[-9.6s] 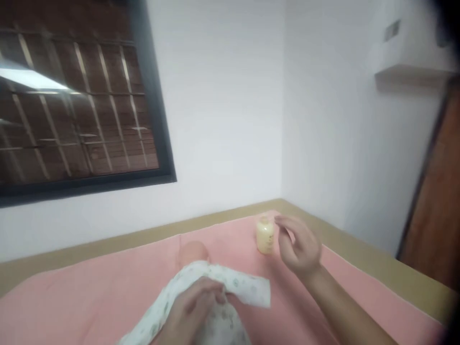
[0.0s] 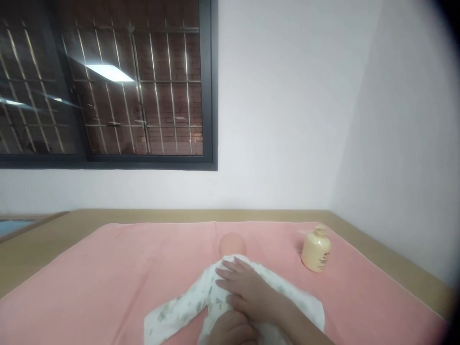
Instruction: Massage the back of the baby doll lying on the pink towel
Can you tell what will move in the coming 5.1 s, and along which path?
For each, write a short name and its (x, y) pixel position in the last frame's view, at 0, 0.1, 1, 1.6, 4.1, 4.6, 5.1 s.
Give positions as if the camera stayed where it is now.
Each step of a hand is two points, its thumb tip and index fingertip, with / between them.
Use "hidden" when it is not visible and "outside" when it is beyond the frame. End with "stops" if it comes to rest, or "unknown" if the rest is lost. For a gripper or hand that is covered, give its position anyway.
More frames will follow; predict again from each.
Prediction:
baby doll in white patterned pajamas: (237, 307) (238, 311) (236, 311) (236, 311) (236, 302) (234, 300) (230, 291)
left hand: (252, 343)/(256, 339) outside/(255, 341) outside outside (250, 330)/(254, 329) unknown
right hand: (230, 299)/(214, 287) (231, 300)/(216, 286) (232, 290)/(220, 281) (235, 287)/(225, 290) (230, 293)/(216, 286) (239, 292)/(224, 293) (240, 274)/(240, 262)

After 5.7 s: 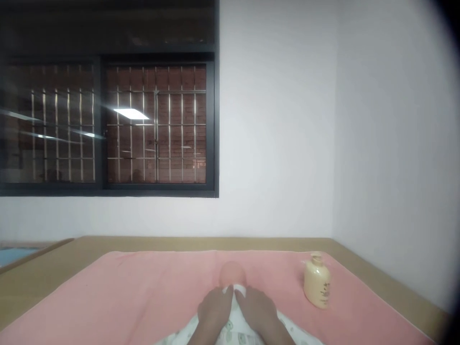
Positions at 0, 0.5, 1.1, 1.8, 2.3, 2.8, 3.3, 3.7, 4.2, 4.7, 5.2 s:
baby doll in white patterned pajamas: (234, 324) (232, 339) (234, 332) (235, 336) (234, 337) (239, 338) (242, 339) outside outside outside outside
left hand: (230, 285)/(224, 297) (230, 286)/(224, 299) (228, 286)/(223, 298) (229, 287)/(224, 299) (229, 286)/(224, 299) (233, 293)/(229, 303) (233, 295)/(224, 306) (230, 289)/(223, 305) (232, 287)/(225, 305) (239, 296)/(231, 305) (238, 295)/(231, 303)
right hand: (239, 288)/(246, 296) (242, 304)/(243, 301) (241, 293)/(244, 301) (242, 293)/(246, 298) (241, 295)/(245, 302) (243, 292)/(247, 304) (244, 289)/(247, 304) (245, 296)/(246, 304) (242, 304)/(248, 302) (246, 300)/(253, 308) (246, 294)/(251, 308)

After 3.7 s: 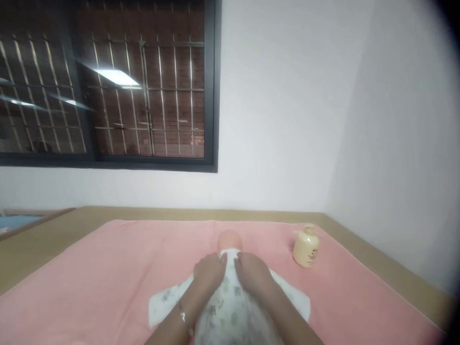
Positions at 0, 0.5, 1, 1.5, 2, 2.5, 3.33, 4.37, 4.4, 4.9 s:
baby doll in white patterned pajamas: (231, 302) (235, 323) (236, 320) (237, 317) (241, 319) (238, 314) (235, 311) (234, 292) (235, 292) (232, 286)
left hand: (225, 252)/(218, 264) (226, 250)/(219, 264) (232, 257)/(225, 264) (231, 257)/(225, 263) (236, 264)/(228, 263) (228, 251)/(224, 262) (226, 250)/(222, 260) unknown

